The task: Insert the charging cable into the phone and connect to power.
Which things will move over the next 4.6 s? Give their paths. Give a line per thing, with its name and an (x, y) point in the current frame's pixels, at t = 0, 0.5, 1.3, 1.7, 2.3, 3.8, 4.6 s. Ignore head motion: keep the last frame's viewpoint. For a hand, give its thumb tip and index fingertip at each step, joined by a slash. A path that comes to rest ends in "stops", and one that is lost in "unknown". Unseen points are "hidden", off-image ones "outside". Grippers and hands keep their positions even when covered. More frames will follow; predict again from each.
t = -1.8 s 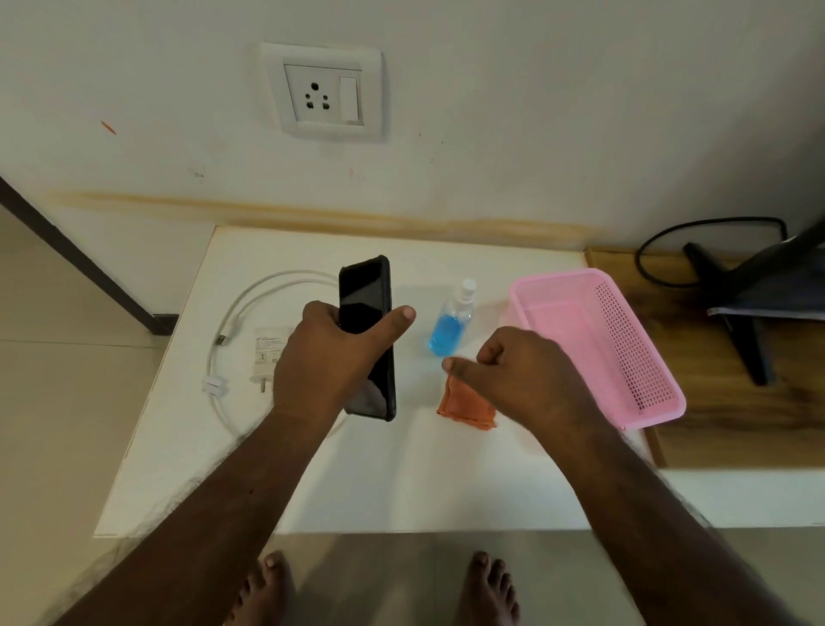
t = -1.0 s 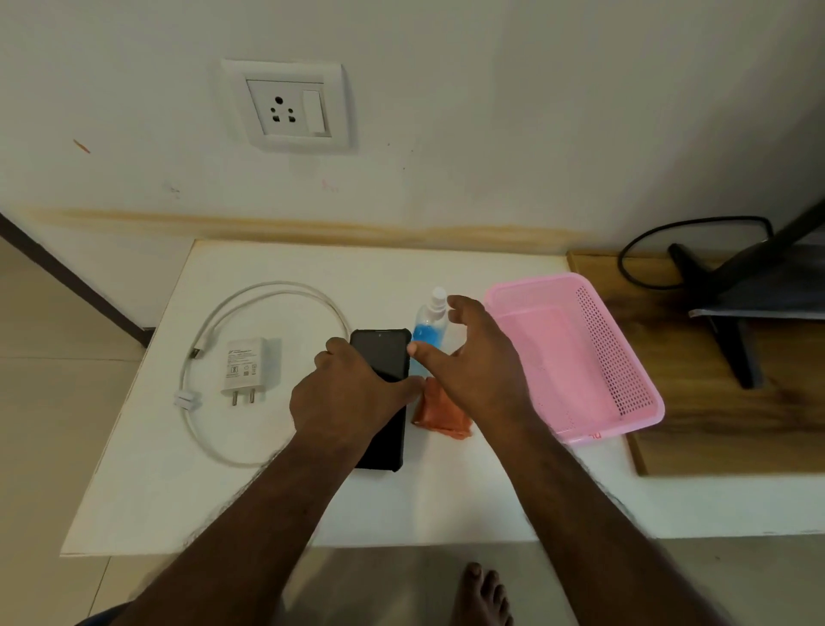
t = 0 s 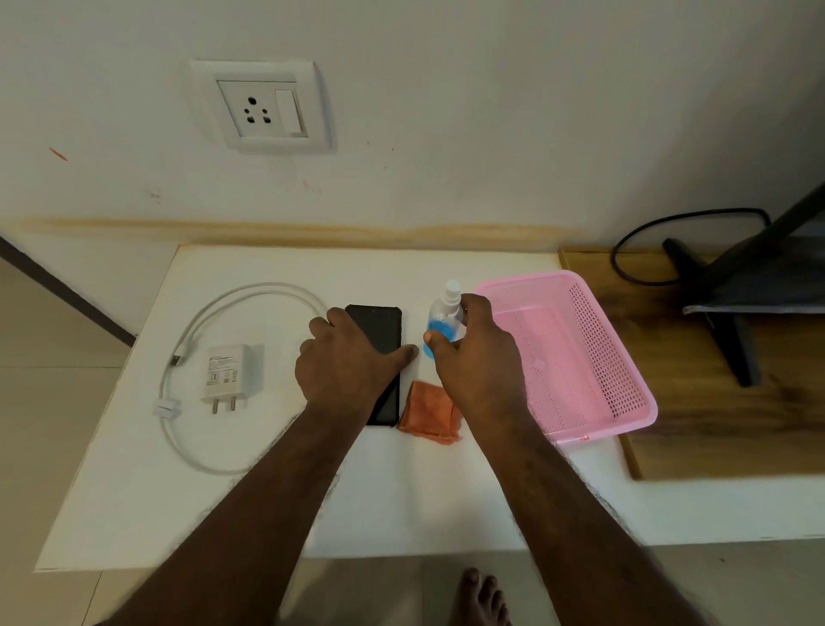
black smartphone: (375, 364) (376, 365) (339, 359) stops
white USB charging cable: (217, 471) (217, 471) (217, 471) (217, 471) (217, 471) (209, 485) (177, 541)
left hand: (414, 344)/(336, 328) (396, 326)/(336, 328) (240, 353)/(185, 340) (262, 351)/(210, 344) (215, 324)/(193, 349) (232, 292)/(208, 234) (220, 270)/(235, 295)
right hand: (427, 330)/(455, 301) (422, 332)/(470, 285) (309, 388)/(322, 379) (311, 369)/(325, 361) (289, 366)/(313, 331) (264, 300)/(278, 286) (346, 369)/(392, 350)

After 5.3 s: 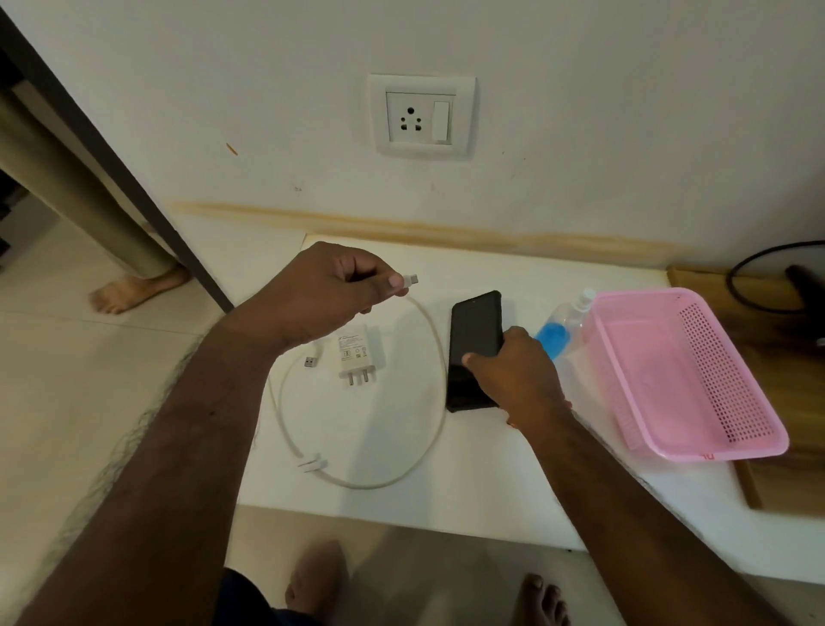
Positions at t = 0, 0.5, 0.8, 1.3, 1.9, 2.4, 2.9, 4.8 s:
black smartphone: (474, 351) (493, 263) (529, 231) (526, 232) (531, 226) (528, 227) (524, 236) (588, 233)
white USB charging cable: (361, 487) (362, 477) (378, 466) (372, 466) (369, 469) (372, 471) (368, 470) (399, 480)
left hand: (398, 274)/(403, 291) (400, 246)/(403, 271) (429, 232)/(432, 261) (445, 239)/(449, 272) (440, 248)/(436, 280) (434, 259)/(434, 287) (441, 268)/(448, 222) (496, 276)/(505, 260)
right hand: (466, 349)/(501, 346) (507, 269)/(502, 265) (533, 253)/(522, 230) (542, 258)/(529, 232) (531, 254)/(535, 223) (520, 264)/(534, 228) (525, 267)/(530, 236) (603, 253)/(552, 210)

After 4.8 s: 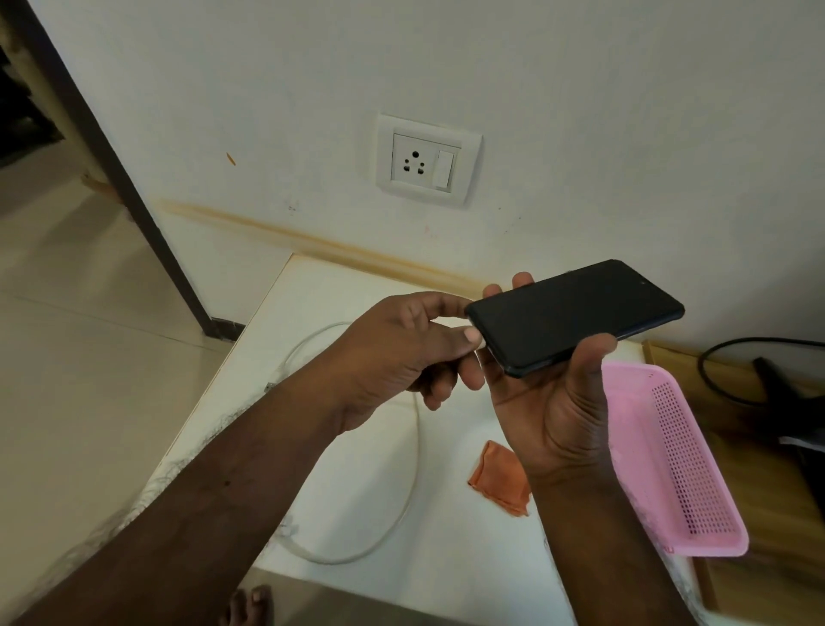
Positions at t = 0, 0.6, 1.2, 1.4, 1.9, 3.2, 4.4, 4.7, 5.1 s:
black smartphone: (574, 315) (579, 310) (519, 321) (481, 316) (294, 254) (224, 276) (339, 359) (346, 372) (354, 395)
white USB charging cable: (335, 561) (327, 566) (320, 580) (310, 581) (300, 581) (303, 594) (357, 602) (358, 604) (373, 601)
white USB power adapter: (317, 395) (317, 395) (317, 395) (317, 395) (317, 395) (304, 342) (480, 342) (485, 359) (495, 356)
left hand: (476, 336)/(487, 320) (452, 327)/(460, 320) (476, 404)/(461, 310) (441, 396)/(431, 340) (316, 322)/(277, 291) (294, 325)/(233, 314) (372, 392)/(316, 371) (390, 403)/(319, 372) (414, 321)/(407, 356)
right hand: (587, 334)/(540, 276) (550, 324)/(518, 277) (452, 357)/(459, 304) (424, 368)/(440, 305) (366, 386)/(385, 372) (305, 343)/(304, 328) (464, 327)/(458, 323) (463, 347)/(459, 345) (460, 342)/(459, 341)

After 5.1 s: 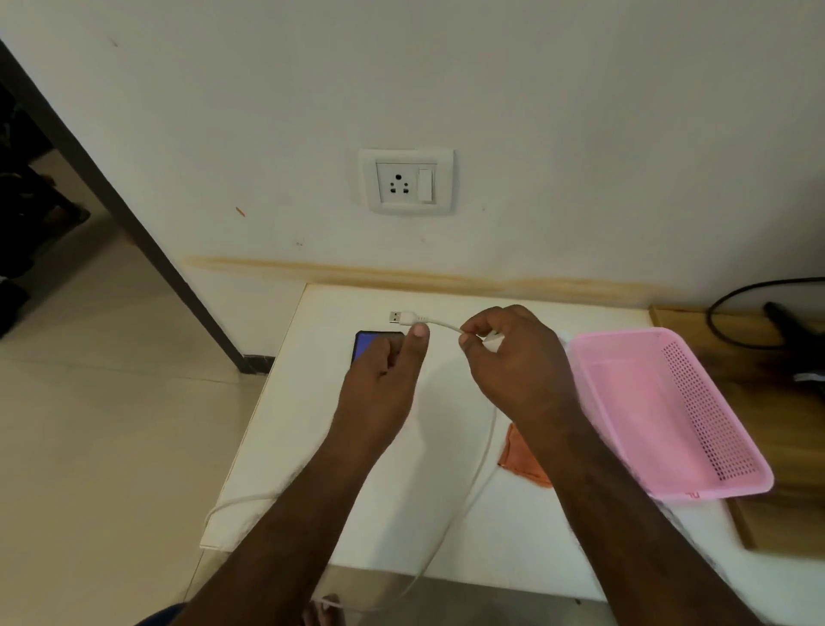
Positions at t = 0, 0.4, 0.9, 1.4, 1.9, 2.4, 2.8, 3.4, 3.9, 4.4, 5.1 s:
white USB charging cable: (423, 570) (413, 566) (367, 534) (361, 526) (359, 532) (351, 544) (351, 541) (341, 531) (335, 544) (333, 550) (331, 553)
white USB power adapter: (492, 341) (467, 356) (465, 347) (454, 333) (453, 332) (459, 323) (456, 328) (472, 334) (473, 342) (482, 348) (481, 355)
left hand: (417, 322)/(419, 355) (396, 320)/(418, 328) (401, 314)/(418, 310) (398, 341)/(413, 360) (406, 335)/(424, 357) (413, 328)/(436, 341) (421, 331)/(433, 339) (435, 340)/(446, 326) (440, 355)/(450, 348) (445, 364)/(452, 356) (444, 369)/(448, 367)
right hand: (464, 335)/(463, 334) (428, 357)/(442, 334) (437, 354)/(466, 288) (430, 376)/(459, 311) (434, 372)/(455, 303) (455, 358)/(461, 294) (455, 356)/(456, 295) (466, 342)/(459, 317) (468, 352)/(468, 327) (472, 363)/(471, 341) (468, 366)/(470, 350)

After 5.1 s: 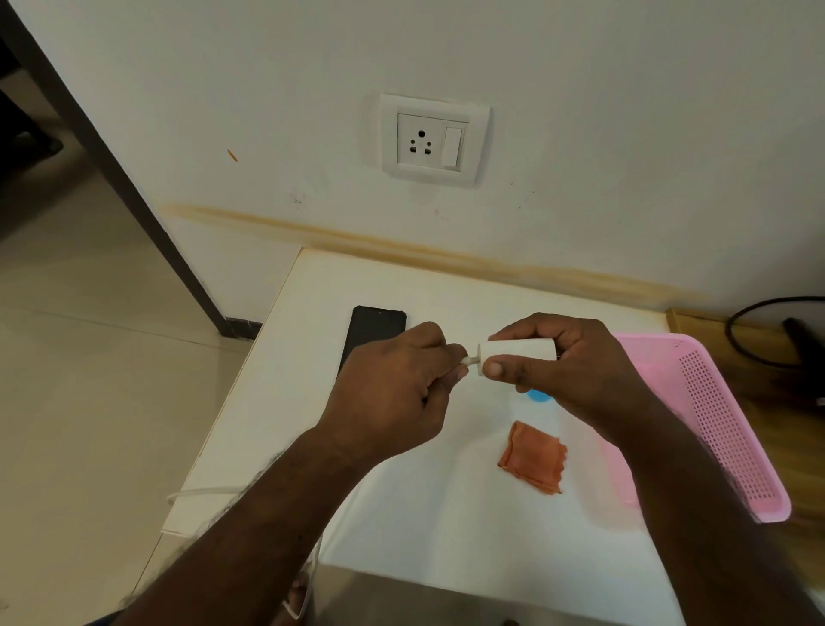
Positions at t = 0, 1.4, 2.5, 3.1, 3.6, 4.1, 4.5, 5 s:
white USB charging cable: (314, 563) (332, 547) (345, 545) (343, 545) (333, 555) (337, 548) (337, 550) (332, 554)
white USB power adapter: (517, 355) (520, 319) (513, 325) (510, 325) (520, 337) (529, 321) (529, 320) (521, 316)
left hand: (459, 362)/(462, 359) (445, 321)/(465, 306) (447, 322)/(459, 319) (448, 323)/(459, 320) (450, 327)/(464, 324) (449, 324)/(467, 320) (444, 325)/(465, 319) (444, 319)/(457, 311)
right hand: (491, 363)/(490, 344) (525, 313)/(512, 292) (526, 298)/(503, 307) (490, 372)/(501, 298) (490, 374)/(513, 325) (497, 334)/(525, 297) (495, 333)/(526, 295) (524, 336)/(515, 291)

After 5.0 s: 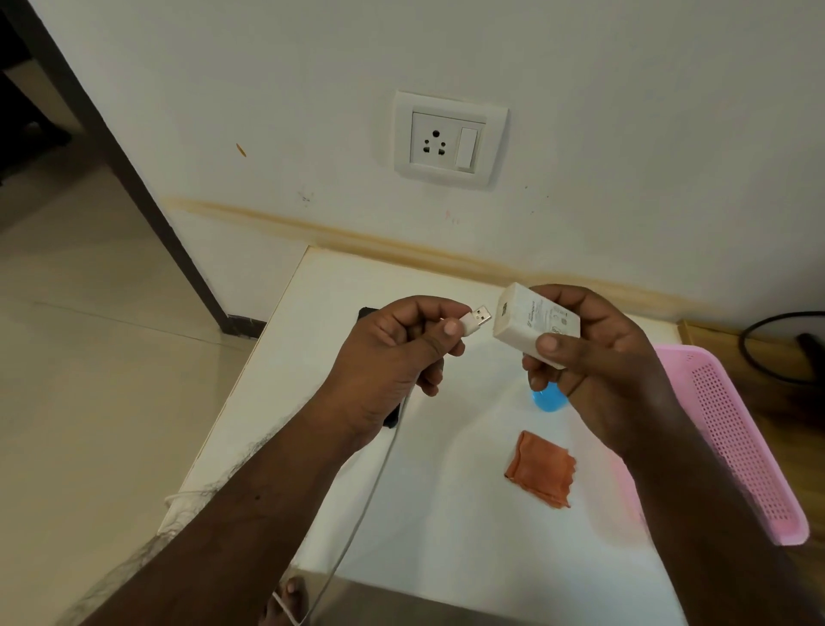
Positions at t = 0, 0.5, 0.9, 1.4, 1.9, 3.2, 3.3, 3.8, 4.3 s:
black smartphone: (367, 318) (367, 318) (367, 318) (367, 318) (367, 318) (367, 318) (367, 318) (383, 367) (375, 361)
white USB charging cable: (335, 568) (330, 573) (330, 574) (332, 571) (330, 572) (362, 576) (365, 583) (397, 591) outside
white USB power adapter: (536, 324) (534, 335) (535, 335) (525, 333) (523, 343) (509, 289) (526, 281) (570, 276) (603, 282)
left hand: (457, 324)/(470, 316) (469, 333)/(478, 327) (467, 332)/(477, 326) (467, 335)/(475, 330) (465, 346)/(470, 346) (470, 321)/(469, 347) (432, 319)/(408, 341) (399, 406)/(352, 351) (325, 359)/(260, 352)
right hand: (539, 345)/(531, 298) (553, 357)/(526, 313) (554, 349)/(524, 313) (541, 357)/(519, 309) (530, 364)/(520, 315) (538, 276)/(491, 276) (554, 268)/(505, 269) (604, 250)/(546, 263) (628, 248)/(552, 283)

